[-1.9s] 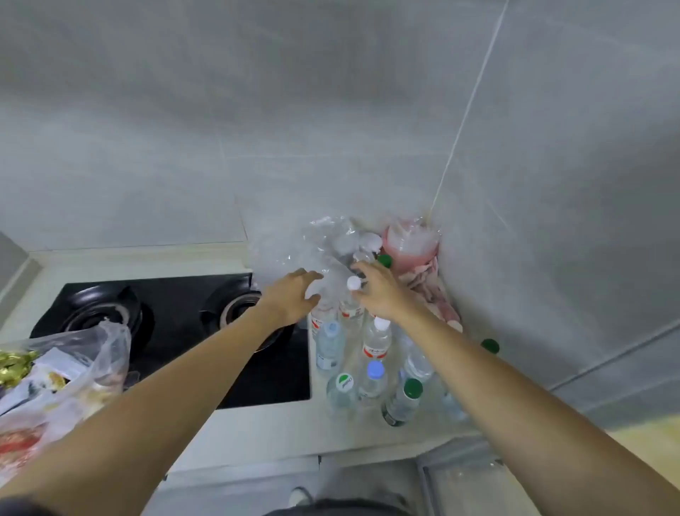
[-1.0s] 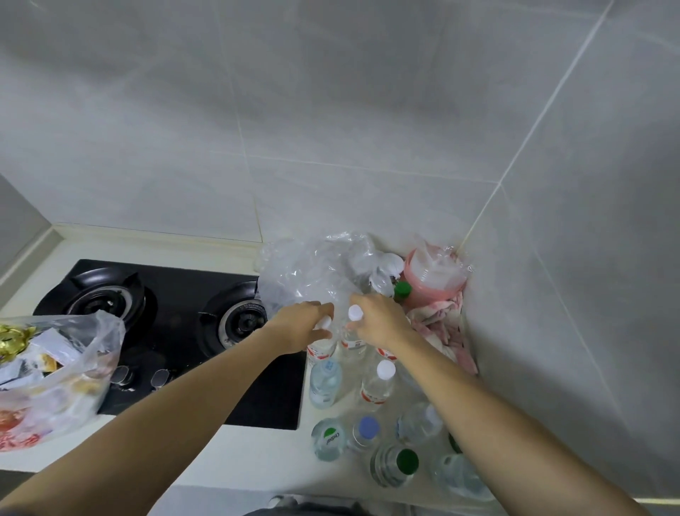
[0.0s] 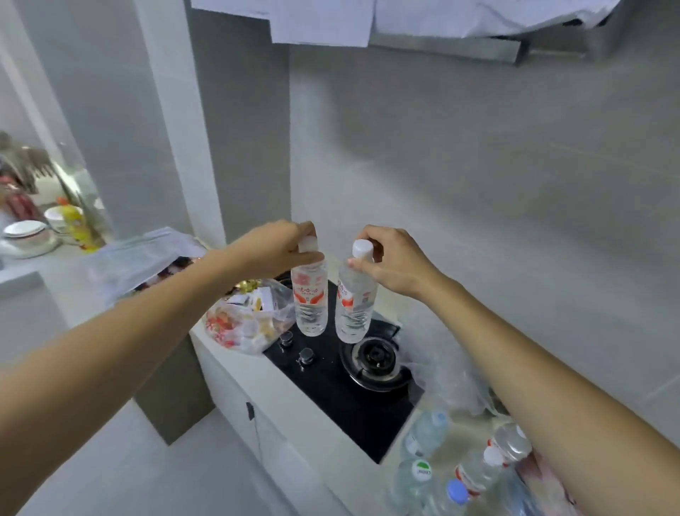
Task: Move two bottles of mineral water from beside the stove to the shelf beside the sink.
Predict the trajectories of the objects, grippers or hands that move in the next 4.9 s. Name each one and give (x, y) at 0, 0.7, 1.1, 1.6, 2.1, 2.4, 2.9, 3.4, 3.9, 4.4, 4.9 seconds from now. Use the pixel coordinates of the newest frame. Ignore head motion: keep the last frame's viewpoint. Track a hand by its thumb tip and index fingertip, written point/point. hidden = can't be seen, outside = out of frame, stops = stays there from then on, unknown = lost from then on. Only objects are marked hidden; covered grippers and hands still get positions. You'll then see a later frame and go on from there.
red-label water bottle with white cap: (310, 293) outside outside outside hidden hidden outside outside outside outside outside
red-label water bottle with white cap: (356, 295) outside outside outside outside outside outside outside outside outside outside
left hand: (323, 255)/(309, 245) outside outside outside unknown
right hand: (350, 263)/(362, 257) outside outside outside outside outside outside outside outside outside outside

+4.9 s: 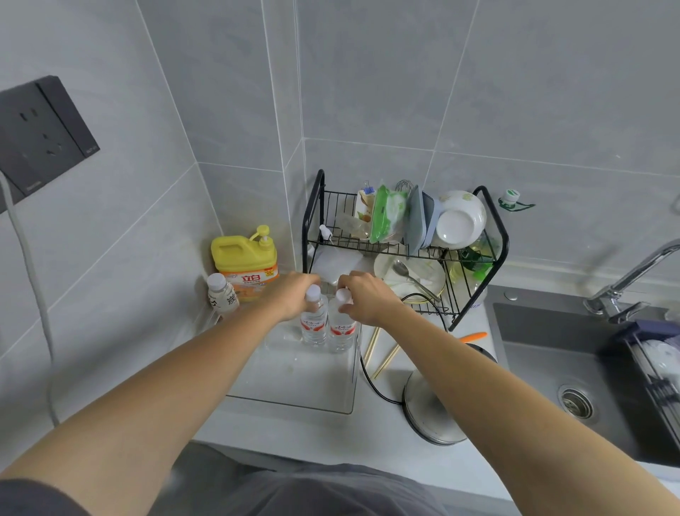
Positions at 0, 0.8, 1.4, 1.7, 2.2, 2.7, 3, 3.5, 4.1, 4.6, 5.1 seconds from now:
left hand: (315, 307)/(317, 293) (318, 306)/(316, 295) (319, 265)/(303, 237) (364, 260)/(352, 213) outside unknown
right hand: (341, 307)/(341, 289) (339, 307)/(347, 292) (354, 264)/(363, 238) (411, 281)/(430, 240) outside unknown

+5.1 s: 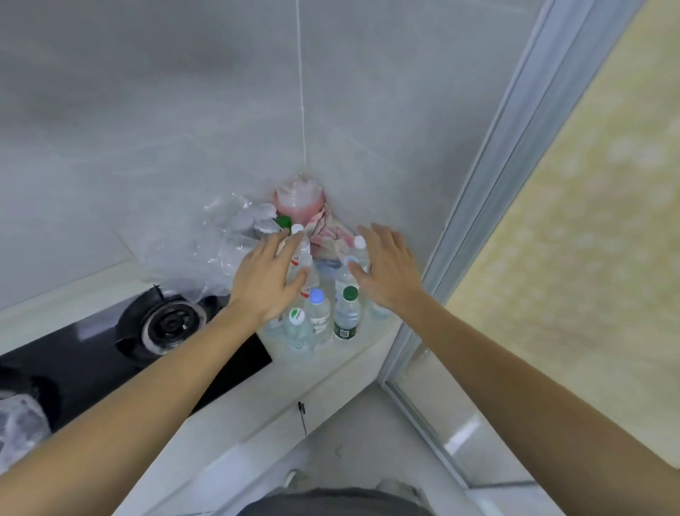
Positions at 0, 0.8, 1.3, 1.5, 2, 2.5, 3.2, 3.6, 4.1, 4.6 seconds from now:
red-label water bottle with white cap: (308, 279) (314, 278) (312, 249) (294, 209) (203, 216) outside hidden hidden hidden hidden
red-label water bottle with white cap: (358, 256) (360, 253) (350, 222) (330, 195) (262, 193) (116, 444) hidden hidden hidden hidden
left hand: (304, 271)/(297, 238) (320, 263)/(308, 252) (312, 222)/(298, 214) (294, 177)/(274, 173) (197, 156)/(167, 152) outside unknown
right hand: (353, 264)/(363, 233) (352, 246)/(357, 236) (339, 206)/(343, 199) (316, 175)/(324, 166) (237, 154)/(243, 146) (34, 433)/(60, 399) unknown

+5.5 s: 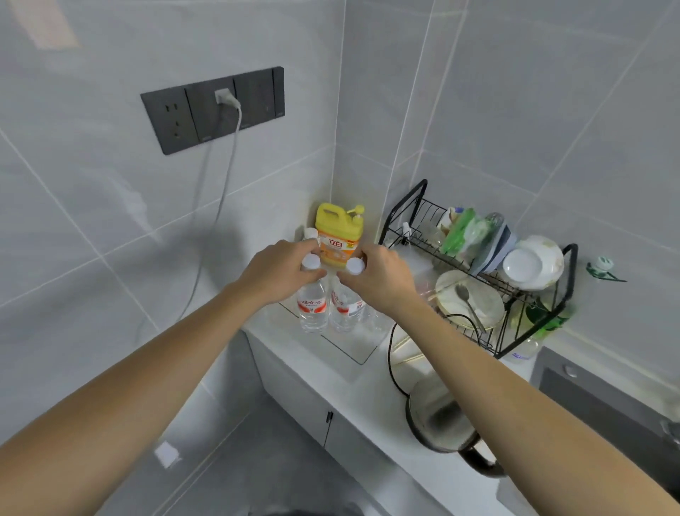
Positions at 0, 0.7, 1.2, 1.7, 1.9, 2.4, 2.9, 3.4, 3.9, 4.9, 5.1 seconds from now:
red-label water bottle with white cap: (312, 297) (321, 269) (318, 265) (324, 262) (324, 261) (327, 261) (327, 258) (327, 257) (327, 260) (326, 253) (326, 253)
red-label water bottle with white cap: (347, 298) (344, 270) (338, 269) (341, 272) (341, 271) (342, 270) (343, 267) (342, 266) (342, 267) (344, 262) (344, 262)
left hand: (327, 270)/(317, 258) (336, 252)/(330, 245) (332, 252)/(326, 246) (338, 252)/(335, 244) (337, 253)/(338, 243) (328, 248)/(342, 246) (328, 248)/(342, 243) (340, 250)/(341, 240) (327, 248)/(337, 244) (451, 246)/(465, 219) (551, 325)/(570, 287)
right hand: (340, 273)/(355, 267) (343, 248)/(358, 248) (339, 254)/(351, 249) (343, 265)/(350, 255) (345, 265)/(351, 255) (346, 262)/(356, 252) (345, 259)/(357, 250) (345, 260)/(357, 252) (348, 260)/(360, 253) (459, 280)/(491, 270) (555, 381)/(612, 368)

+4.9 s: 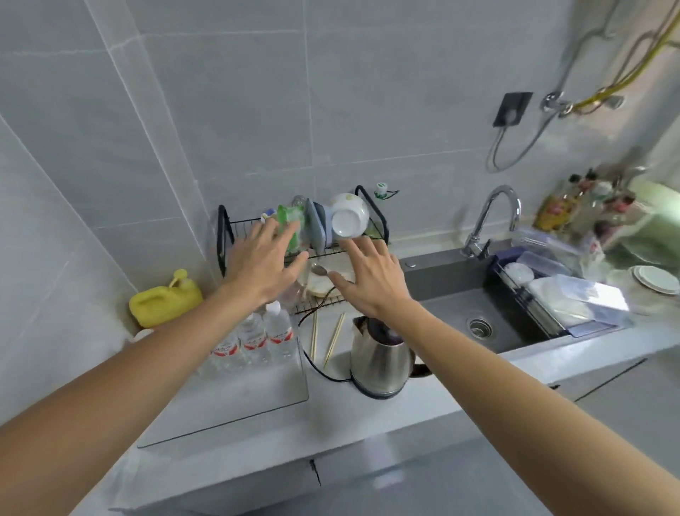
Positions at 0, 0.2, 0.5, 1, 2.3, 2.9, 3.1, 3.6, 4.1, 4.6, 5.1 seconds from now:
left hand: (304, 250)/(295, 220) (408, 254)/(395, 221) (638, 298)/(621, 256) outside unknown
right hand: (331, 270)/(342, 245) (436, 285)/(448, 251) (678, 331)/outside outside unknown

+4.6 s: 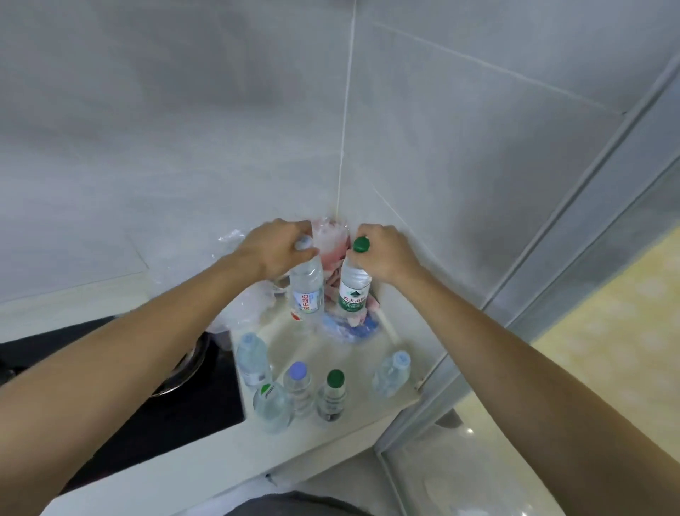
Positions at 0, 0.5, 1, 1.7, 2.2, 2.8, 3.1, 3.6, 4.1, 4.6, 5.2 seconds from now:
blue-label water bottle with pale cap: (306, 283) (163, 245) outside hidden hidden hidden hidden hidden hidden hidden hidden
green-label water bottle with green cap: (355, 281) (248, 242) (1, 329) hidden hidden hidden hidden hidden hidden hidden hidden
left hand: (316, 249)/(303, 245) (171, 182)/(147, 182) outside unknown
right hand: (354, 256)/(359, 256) (229, 195)/(239, 195) outside unknown

